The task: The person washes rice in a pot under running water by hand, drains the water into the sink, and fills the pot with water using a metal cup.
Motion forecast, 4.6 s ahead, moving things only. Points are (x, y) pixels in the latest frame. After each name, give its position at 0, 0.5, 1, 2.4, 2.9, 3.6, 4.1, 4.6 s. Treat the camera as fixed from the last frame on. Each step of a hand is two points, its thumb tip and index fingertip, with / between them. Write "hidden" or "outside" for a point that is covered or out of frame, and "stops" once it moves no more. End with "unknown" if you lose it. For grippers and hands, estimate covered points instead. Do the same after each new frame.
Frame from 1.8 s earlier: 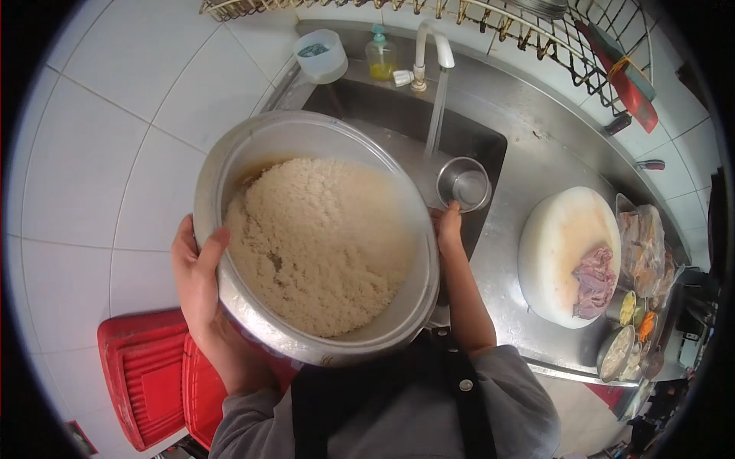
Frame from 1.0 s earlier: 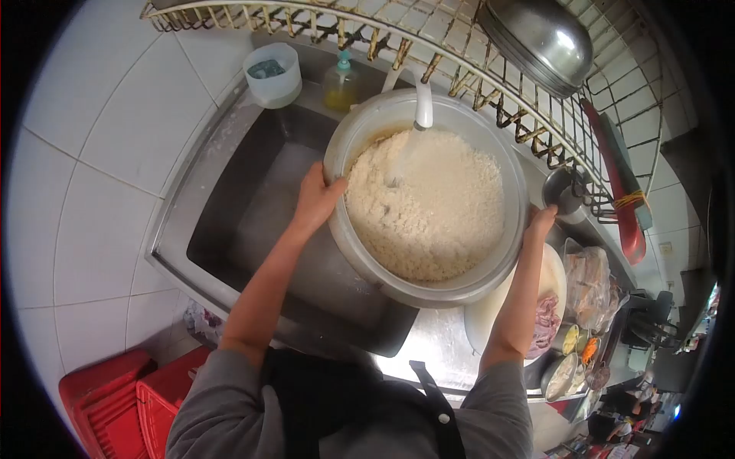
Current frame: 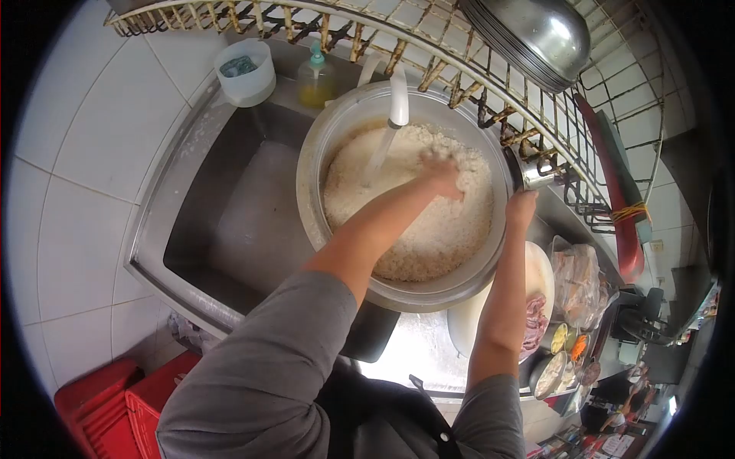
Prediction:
left hand: (458, 196)/(453, 170) (374, 231)/(390, 219) (444, 194)/(446, 180) (367, 241)/(373, 247) (414, 188)/(425, 179) (345, 205)/(366, 206) (453, 218)/(458, 204) (358, 198)/(367, 194)

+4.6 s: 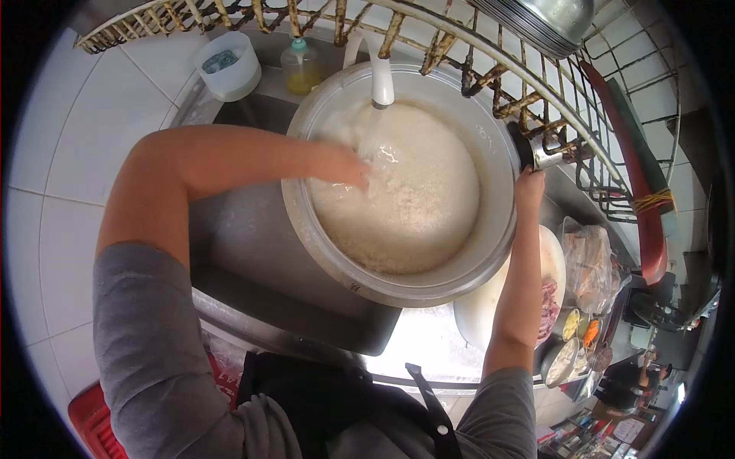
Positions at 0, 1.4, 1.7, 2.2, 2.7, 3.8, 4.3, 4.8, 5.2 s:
left hand: (352, 186)/(361, 181) (366, 170)/(376, 167) (442, 174)/(442, 164) (356, 213)/(377, 207) (454, 132)/(453, 126) (428, 174)/(422, 154) (356, 233)/(364, 242) (392, 140)/(399, 138) (393, 170)/(400, 165)

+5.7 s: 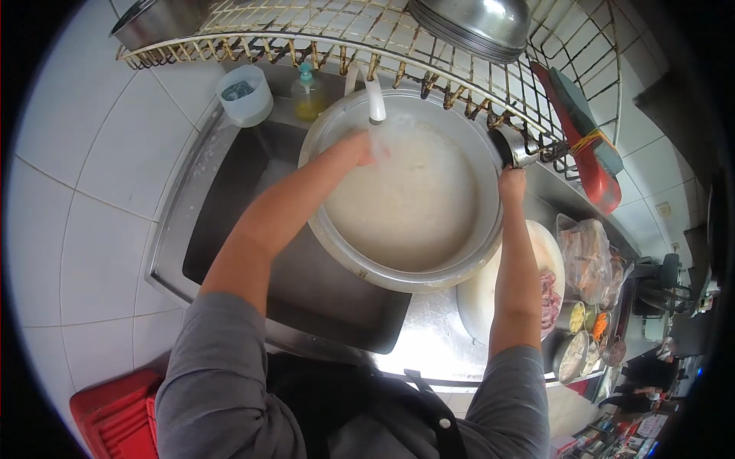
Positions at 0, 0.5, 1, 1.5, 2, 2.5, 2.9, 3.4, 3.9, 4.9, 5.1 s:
large metal rice pot: (401, 190) (402, 190) (351, 257) (257, 326) (239, 345) (238, 349) (223, 360) (219, 371) (221, 370) (220, 392) (220, 392)
metal cup: (514, 147) (514, 151) (483, 183) (405, 205) (357, 196) (341, 195) (324, 199) (338, 209) (370, 217) (365, 211) (363, 207)
left hand: (384, 136)/(389, 137) (324, 150)/(310, 143) (250, 236)/(251, 227) (163, 349)/(160, 335) (154, 382)/(148, 366) (157, 394)/(149, 375) (152, 418)/(142, 399) (158, 428)/(141, 407) stops
right hand: (508, 161)/(515, 169) (510, 165)/(510, 171) (483, 200)/(479, 204) (394, 231)/(392, 229) (349, 221)/(351, 221) (337, 218)/(337, 215) (318, 221)/(314, 219) (326, 232)/(322, 226) (350, 233)/(345, 226) (352, 209)/(337, 208) (350, 209)/(336, 208)

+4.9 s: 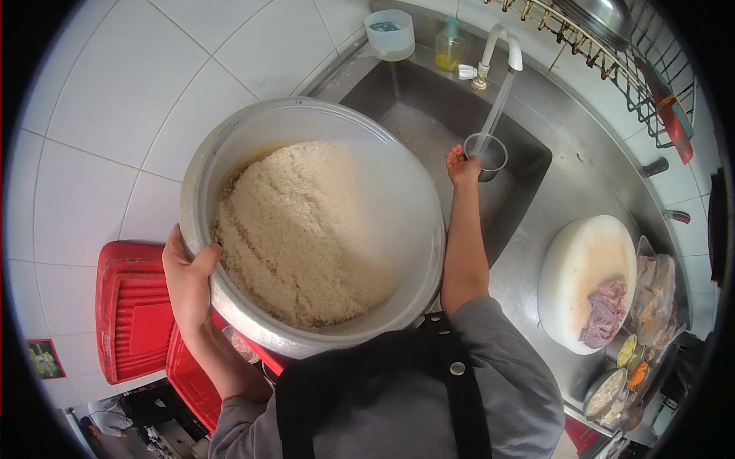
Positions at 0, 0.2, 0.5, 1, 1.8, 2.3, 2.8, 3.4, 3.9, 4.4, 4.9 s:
metal cup: (485, 156) (485, 152) (483, 150) (436, 117) (442, 124) (446, 128) (470, 180) (473, 167) (475, 171) stops
left hand: (213, 244)/(205, 213) (213, 243)/(205, 212) (215, 236)/(208, 208) (216, 230)/(210, 204) (221, 217)/(218, 191) (224, 215)/(218, 188) (221, 213)/(216, 185) (227, 210)/(222, 183) (232, 209)/(226, 182) unknown
right hand: (474, 151)/(461, 146) (472, 151)/(461, 145) (468, 149)/(459, 146) (427, 133)/(403, 134) (433, 139)/(409, 140) (439, 141)/(418, 143) (467, 184)/(455, 184) (462, 170)/(453, 167) (465, 174)/(456, 171) stops

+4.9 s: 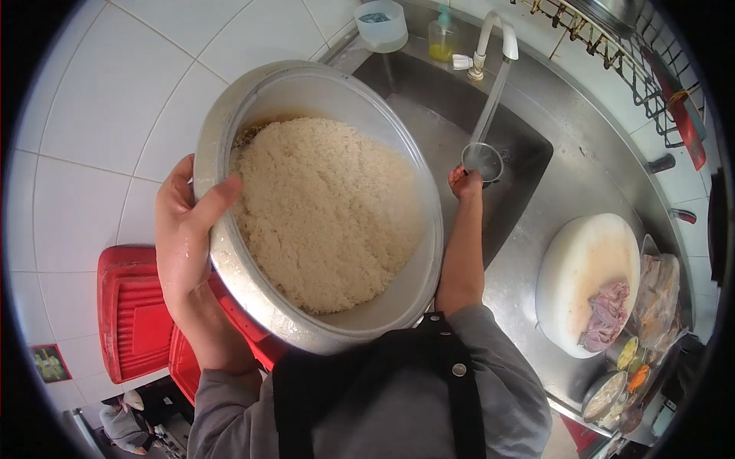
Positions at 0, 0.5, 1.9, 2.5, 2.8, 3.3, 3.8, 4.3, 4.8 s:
large metal rice pot: (318, 207) (313, 206) (302, 227) (296, 227) (288, 226) (300, 222) (287, 237) (290, 234) (297, 229)
metal cup: (482, 164) (483, 161) (480, 130) (471, 116) (398, 119) (402, 89) (495, 137) (486, 133) (480, 127)
left hand: (232, 175)/(227, 153) (226, 187)/(216, 161) (216, 275)/(212, 256) (215, 267)/(211, 249) (219, 269)/(212, 249) (227, 283)/(222, 264) (219, 290)/(214, 270) stops
right hand: (470, 166)/(462, 163) (473, 164)/(463, 161) (467, 140)/(467, 139) (462, 129)/(458, 132) (414, 141)/(402, 158) (406, 133)/(418, 123) (489, 143)/(491, 143) (492, 134)/(481, 134) (487, 133)/(483, 125)

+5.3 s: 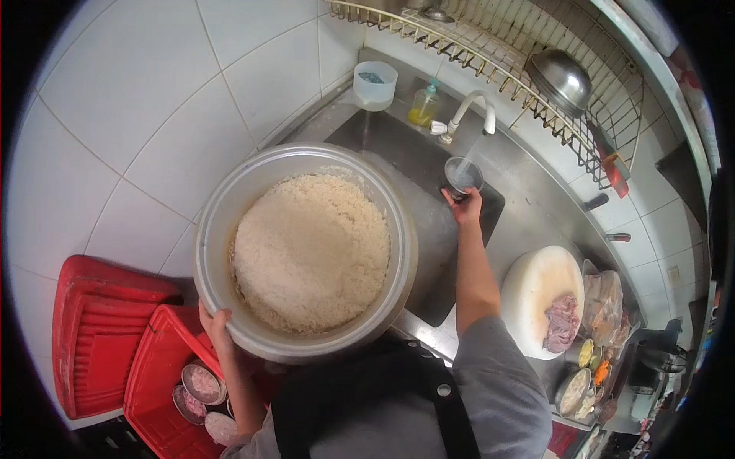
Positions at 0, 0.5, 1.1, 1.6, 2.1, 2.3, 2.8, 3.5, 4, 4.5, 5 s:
metal cup: (462, 178) (459, 176) (462, 176) (462, 179) (460, 175) (433, 168) (402, 170) (456, 190) (460, 189) (456, 186) (459, 179)
left hand: (224, 308)/(214, 287) (224, 307)/(212, 285) (224, 302)/(214, 281) (224, 300)/(214, 279) (224, 299)/(214, 280) (225, 298)/(216, 278) (225, 301)/(214, 279) (222, 313)/(212, 291) (236, 295)/(225, 273) (226, 314)/(216, 295) (226, 311)/(217, 291)
right hand: (466, 186)/(463, 177) (464, 185)/(460, 175) (467, 185)/(464, 176) (467, 188)/(467, 178) (465, 186)/(462, 175) (450, 181)/(453, 163) (404, 195)/(409, 158) (457, 198)/(455, 191) (462, 195)/(460, 189) (457, 192)/(455, 185) (463, 189)/(461, 179)

